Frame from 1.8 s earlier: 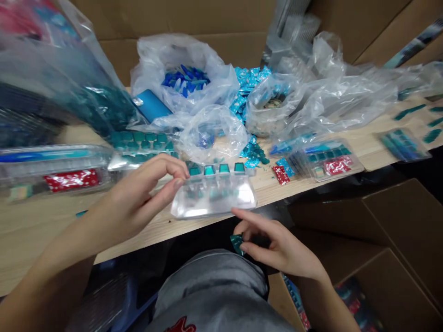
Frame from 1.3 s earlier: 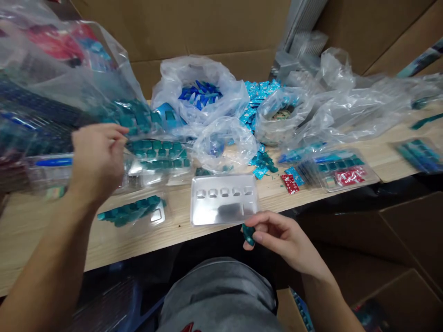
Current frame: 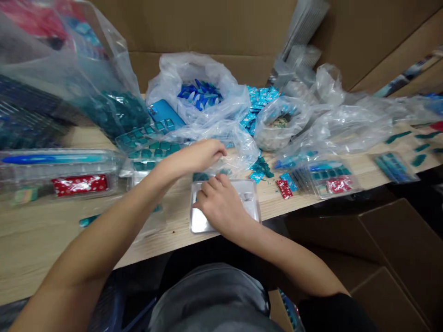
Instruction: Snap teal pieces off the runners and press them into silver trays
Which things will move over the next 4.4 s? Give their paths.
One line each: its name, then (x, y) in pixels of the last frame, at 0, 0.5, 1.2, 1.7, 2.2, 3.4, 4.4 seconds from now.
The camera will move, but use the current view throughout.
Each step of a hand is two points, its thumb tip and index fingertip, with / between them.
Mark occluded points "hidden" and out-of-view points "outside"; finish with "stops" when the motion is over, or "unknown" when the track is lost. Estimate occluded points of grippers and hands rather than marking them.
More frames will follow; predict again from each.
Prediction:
bunch of teal pieces: hidden hidden (220, 142) (234, 144) (241, 148) (244, 235) (244, 221)
right hand: (192, 200)/(196, 198) (250, 177)/(246, 170) (268, 141)/(258, 147) (242, 133)/(230, 132) (235, 137)/(233, 136) (241, 227)/(237, 227) (244, 242)/(245, 232)

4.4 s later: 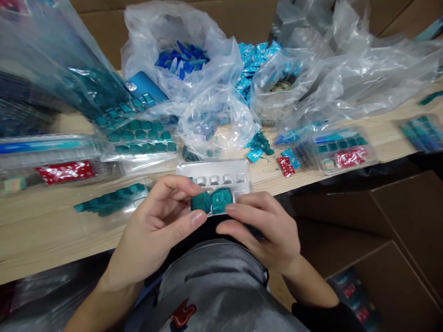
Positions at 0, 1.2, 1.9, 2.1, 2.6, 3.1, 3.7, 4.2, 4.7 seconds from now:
bunch of teal pieces: (221, 200) (229, 204) (272, 180) (266, 179) (243, 192) (283, 180) (265, 188) (248, 193) (268, 174)
teal square piece: (201, 202) (197, 227) (191, 184) (200, 181) hidden hidden (196, 173) (197, 173) (199, 175)
teal square piece: hidden hidden hidden hidden (227, 184) (213, 180) stops
left hand: (206, 210)/(198, 195) (188, 235)/(191, 224) (203, 181)/(207, 183) (202, 176)/(203, 180) (217, 192)/(232, 178) (213, 176)/(215, 178) (193, 173)/(202, 163) (195, 175)/(198, 170) (201, 169)/(200, 169)
right hand: (220, 222)/(221, 212) (255, 191)/(255, 191) (266, 174)/(268, 176) (258, 175)/(259, 177) (239, 181)/(230, 184) (262, 167)/(254, 165) (256, 164)/(247, 167) (233, 183)/(235, 185) (252, 167)/(251, 172)

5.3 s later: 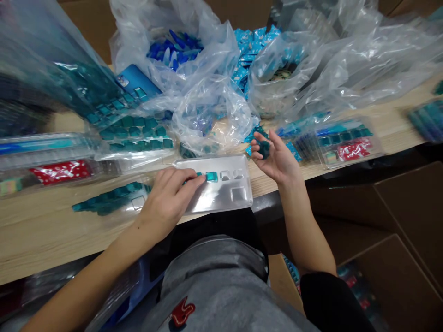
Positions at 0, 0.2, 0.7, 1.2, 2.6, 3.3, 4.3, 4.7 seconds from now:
bunch of teal pieces: (263, 147) (259, 146) (263, 181) (282, 179) (263, 181) (279, 185) (271, 179) (271, 184)
teal square piece: (199, 175) (198, 179) hidden hidden hidden (225, 177) (203, 177) (198, 177)
teal square piece: hidden hidden (239, 161) (233, 173) hidden hidden hidden (226, 174)
left hand: (195, 185)/(204, 180) (200, 172)/(206, 162) (238, 166)/(249, 155) (224, 176)/(231, 170) (240, 177)/(243, 165) (246, 179)/(249, 168) (246, 176)/(244, 170) (200, 210)/(197, 216)
right hand: (261, 128)/(256, 136) (266, 128)/(258, 133) (249, 162)/(239, 146) (271, 158)/(265, 149) (258, 167)/(242, 146) (257, 175)/(254, 171) (250, 172)/(245, 165) (235, 174)/(231, 170)

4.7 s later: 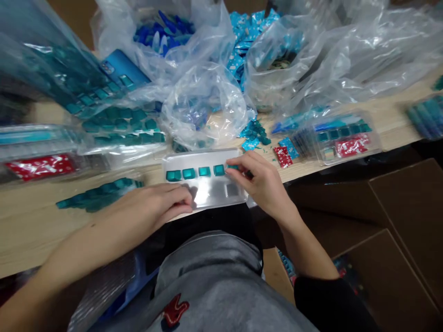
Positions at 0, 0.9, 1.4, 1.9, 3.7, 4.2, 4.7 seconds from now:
clear silvery blister tray: (206, 180) (203, 177) (206, 177) (205, 177) (101, 84) stops
teal square piece: (173, 175) (162, 167) (171, 174) (163, 171) hidden hidden hidden
bunch of teal pieces: (265, 181) (266, 198) (261, 202) hidden hidden hidden hidden
teal square piece: (188, 173) (182, 163) (189, 171) (184, 167) hidden hidden hidden
teal square piece: (204, 172) (199, 162) (204, 168) (202, 164) hidden hidden hidden
teal square piece: (219, 170) (216, 159) (219, 166) (219, 162) hidden hidden hidden
teal square piece: (235, 167) (232, 158) (233, 164) (236, 161) hidden hidden hidden
left hand: (190, 207)/(188, 213) (180, 202)/(186, 201) (195, 200)/(197, 209) (180, 203)/(185, 195) (163, 120)/(178, 117) unknown
right hand: (228, 170)/(224, 166) (235, 196)/(236, 185) (237, 202)/(235, 184) (244, 187)/(238, 178) (228, 166)/(225, 160) (234, 166)/(228, 161) (253, 150)/(245, 137)

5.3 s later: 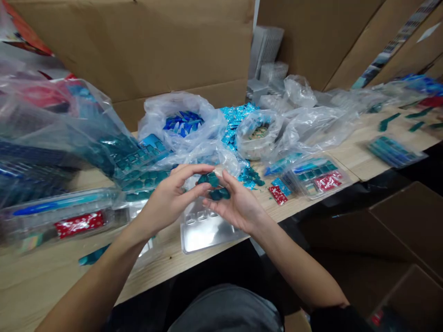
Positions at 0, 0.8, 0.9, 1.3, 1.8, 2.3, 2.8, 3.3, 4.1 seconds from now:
bunch of teal pieces: (213, 185) (214, 205) (209, 213) (208, 229) (251, 217) (221, 219) (225, 241) hidden hidden
teal square piece: hidden hidden hidden (192, 233) (180, 219) (189, 217) (189, 215) (189, 215) hidden
teal square piece: hidden hidden hidden hidden hidden hidden (205, 230) (190, 227) (199, 214)
left hand: (210, 184)/(214, 170) (201, 207)/(204, 195) (200, 218)/(204, 204) (189, 236)/(187, 229) (172, 222)/(179, 216) (186, 222)/(191, 215) (204, 236)/(207, 224) (190, 227)/(196, 219) (201, 219)/(204, 211)
right hand: (218, 167)/(211, 175) (204, 202)/(209, 198) (200, 209)/(207, 206) (195, 238)/(198, 232) (244, 210)/(240, 205) (222, 221)/(218, 210) (209, 226)/(209, 229) (211, 226)/(209, 230) (228, 216)/(222, 215)

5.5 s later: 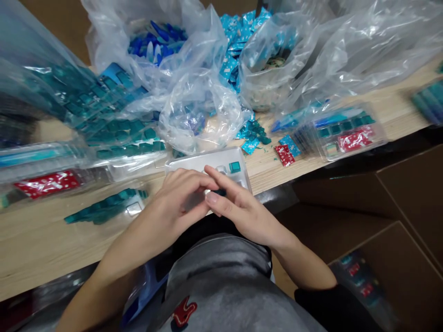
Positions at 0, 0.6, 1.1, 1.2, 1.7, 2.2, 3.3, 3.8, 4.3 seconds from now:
bunch of teal pieces: (219, 193) (239, 198) hidden hidden hidden hidden hidden hidden hidden
teal square piece: hidden (201, 200) (199, 173) (202, 172) (207, 173) hidden hidden hidden hidden
teal square piece: hidden hidden hidden hidden (253, 181) (225, 181) (227, 166) (222, 166) (219, 181)
left hand: (212, 195)/(215, 191) (200, 203)/(194, 197) (194, 179)/(202, 168) (199, 177)/(208, 165) (215, 179)/(214, 171) (221, 185)/(224, 163) (221, 164)/(220, 168) (223, 169)/(226, 162) (217, 184)/(220, 178)
right hand: (199, 196)/(198, 164) (208, 195)/(205, 192) (254, 165)/(250, 158) (260, 163)/(256, 157) (254, 183)/(243, 156) (233, 184)/(218, 167) (243, 166)/(234, 163) (228, 170)/(223, 167) (220, 184)/(224, 174)

